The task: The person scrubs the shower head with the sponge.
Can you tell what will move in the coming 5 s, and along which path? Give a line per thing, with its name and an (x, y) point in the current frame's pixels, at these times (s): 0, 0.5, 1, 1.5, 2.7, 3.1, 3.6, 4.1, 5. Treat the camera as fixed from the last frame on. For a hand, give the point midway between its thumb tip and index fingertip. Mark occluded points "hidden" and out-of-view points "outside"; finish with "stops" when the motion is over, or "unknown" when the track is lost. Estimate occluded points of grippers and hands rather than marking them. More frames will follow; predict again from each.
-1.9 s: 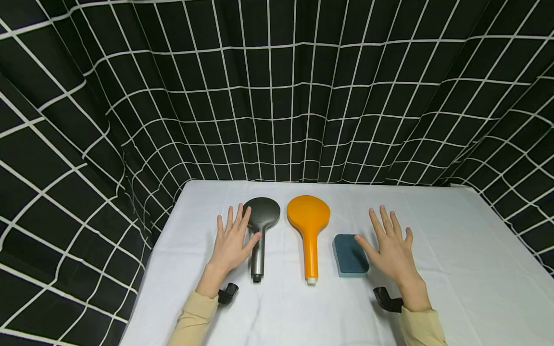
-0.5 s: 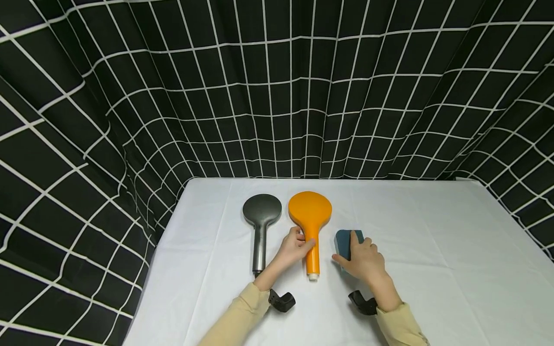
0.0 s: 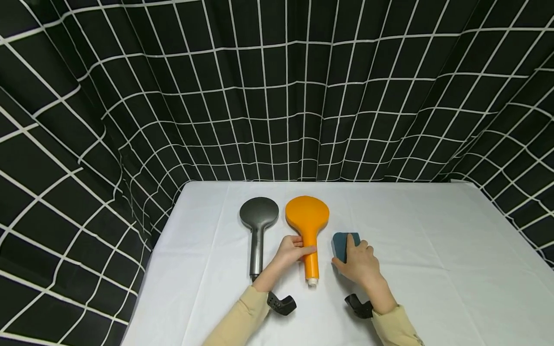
orange shower head: (308, 228) (304, 223) (310, 207) (325, 213) (320, 201) (315, 207) (315, 208) (324, 202) (315, 209)
blue sponge: (345, 249) (349, 241) (319, 211) (349, 168) (295, 197) (332, 170) (319, 168) (320, 174) (320, 185)
left hand: (317, 245) (314, 237) (320, 235) (327, 242) (319, 233) stops
right hand: (348, 249) (355, 240) (325, 218) (344, 172) (303, 205) (334, 179) (324, 179) unknown

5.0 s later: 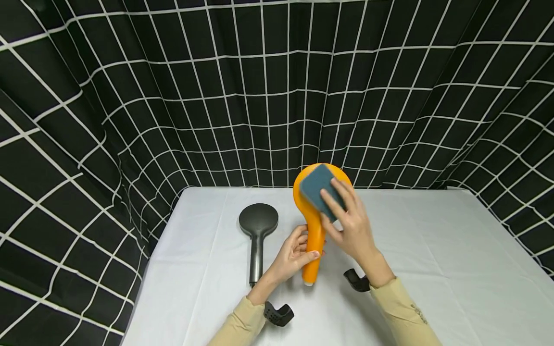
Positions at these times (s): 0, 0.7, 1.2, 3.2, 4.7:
orange shower head: (316, 215) (313, 214) (310, 209) (305, 214) (308, 204)
blue sponge: (322, 190) (321, 194) (312, 210) hidden (354, 195)
left hand: (323, 240) (320, 237) (317, 236) (313, 239) (301, 226)
right hand: (329, 202) (327, 206) (321, 218) unknown

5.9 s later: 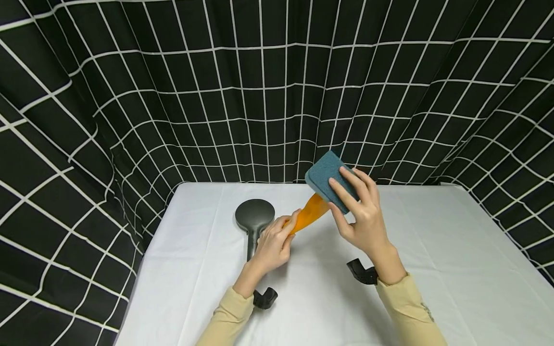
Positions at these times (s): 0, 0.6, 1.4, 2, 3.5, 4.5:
orange shower head: (316, 205) (314, 205) (321, 191) (319, 187) (318, 212) (316, 209)
blue sponge: (332, 181) (330, 183) (306, 204) (309, 202) (318, 190) (351, 184)
left hand: (303, 223) (302, 222) (301, 225) (298, 221) (317, 231) (315, 231)
right hand: (341, 189) (334, 194) (311, 215) (314, 216) (328, 199) (353, 193)

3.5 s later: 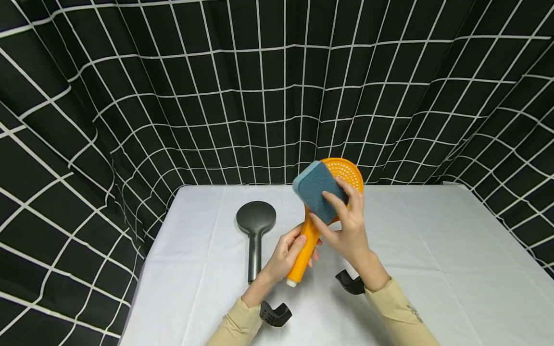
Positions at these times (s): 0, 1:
blue sponge: (319, 191) (352, 185)
right hand: (328, 201) (354, 194)

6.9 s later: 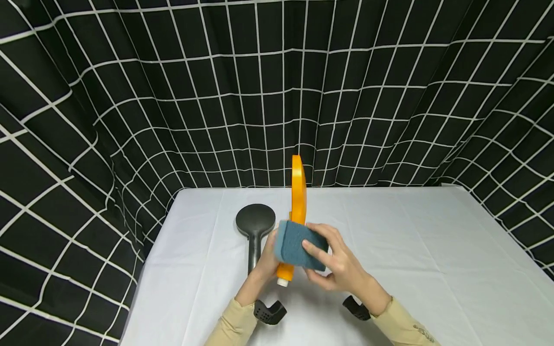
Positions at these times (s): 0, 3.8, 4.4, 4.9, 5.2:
blue sponge: (300, 245) (293, 242) (308, 218) (304, 219) (291, 246)
right hand: (309, 256) (302, 254) (313, 233) (312, 233) (301, 256)

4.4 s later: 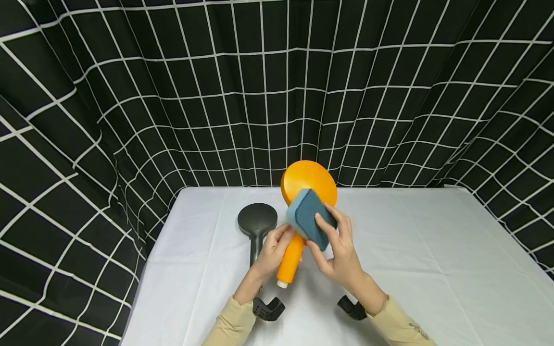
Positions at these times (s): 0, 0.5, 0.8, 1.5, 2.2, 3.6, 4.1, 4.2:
orange shower head: (303, 209) (302, 204) (298, 204) (296, 207) (297, 206) (296, 209) (306, 223) (308, 224)
blue sponge: (311, 218) (307, 219) (294, 246) (316, 210) (314, 217) (332, 237) (339, 243) (340, 246)
left hand: (304, 232) (304, 228) (299, 226) (299, 225) (302, 225) (303, 223) (314, 234) (316, 236)
right hand: (316, 233) (315, 233) (304, 256) (319, 226) (318, 234) (337, 243) (345, 245) (346, 248)

